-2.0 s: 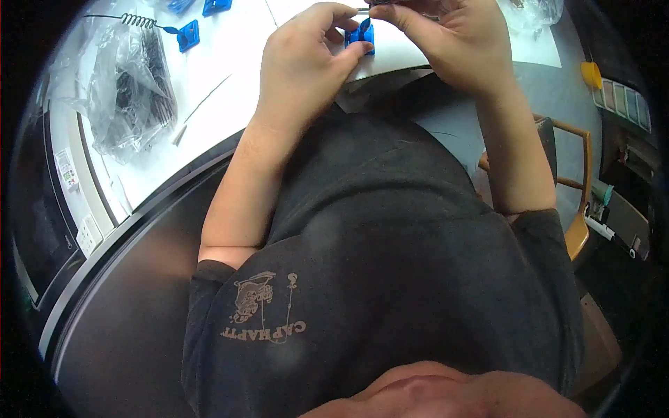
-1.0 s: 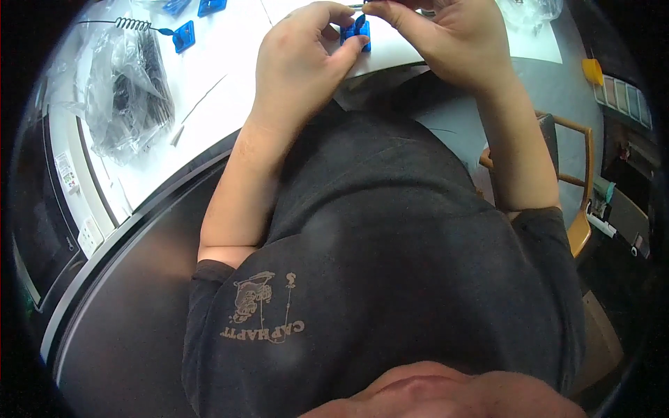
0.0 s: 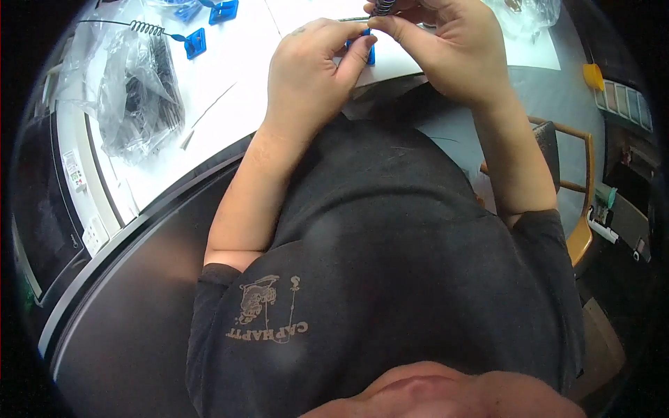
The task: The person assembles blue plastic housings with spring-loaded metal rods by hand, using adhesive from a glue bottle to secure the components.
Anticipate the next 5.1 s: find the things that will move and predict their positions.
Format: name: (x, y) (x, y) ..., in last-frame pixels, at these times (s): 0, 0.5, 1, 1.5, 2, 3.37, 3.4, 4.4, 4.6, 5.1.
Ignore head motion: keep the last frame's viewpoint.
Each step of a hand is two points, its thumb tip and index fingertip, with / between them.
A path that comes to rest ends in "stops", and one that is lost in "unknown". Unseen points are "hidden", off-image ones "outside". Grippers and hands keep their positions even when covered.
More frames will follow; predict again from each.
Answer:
blue housing with spring rod: (365, 46) (363, 45) (364, 50) (367, 50) (365, 53) (275, 6) (266, 7) outside stops
left hand: (371, 43)/(364, 34) (370, 44)/(362, 36) (373, 50)/(370, 36) (374, 48)/(369, 40) (370, 54)/(364, 32) (233, 40)/(224, 39) (230, 41)/(224, 41) (261, 32)/(258, 45) (263, 32)/(259, 46) (283, 36)/(270, 45)
right hand: (388, 15)/(385, 5) (386, 16)/(381, 3) (386, 28)/(379, 6) (390, 27)/(381, 8) (382, 24)/(374, 5) outside outside outside outside outside

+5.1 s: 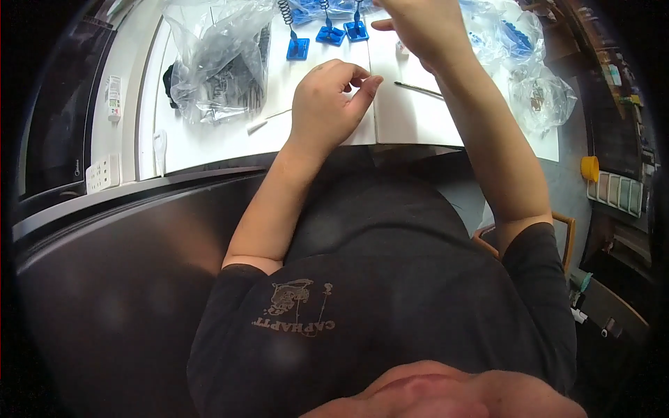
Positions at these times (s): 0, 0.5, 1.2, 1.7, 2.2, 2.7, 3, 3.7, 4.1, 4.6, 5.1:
left hand: (379, 82)/(363, 83) (365, 74)/(358, 76) (364, 75)/(358, 76) (368, 80)/(362, 80) (367, 82)/(359, 83) (369, 83)/(362, 84) (369, 80)/(361, 80) (375, 84)/(374, 78) (368, 84)/(367, 83) (375, 90)/(373, 88) (371, 88)/(367, 90)
right hand: outside (382, 65)/(388, 57) outside outside outside outside outside (408, 59)/(409, 45) outside outside outside

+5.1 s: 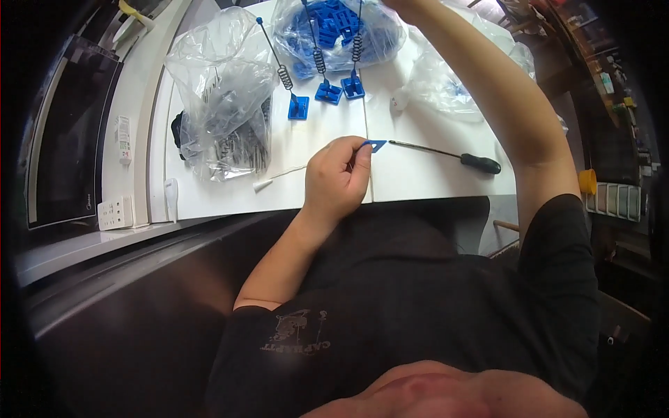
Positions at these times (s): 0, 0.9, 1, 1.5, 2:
blue plate with round hole: (374, 145) (374, 149) (382, 159) (407, 175) (372, 158)
blue ribbed housing base: hidden (411, 169) (413, 172) (423, 176) (418, 175)
left hand: (367, 149)/(364, 149) (370, 145)/(365, 132) (379, 153)/(374, 138) (405, 189)/(406, 150) (363, 172)/(369, 132)
right hand: outside (416, 172)/(418, 163) (417, 171)/(423, 158) (429, 178)/(427, 174) (418, 121)/(433, 105)

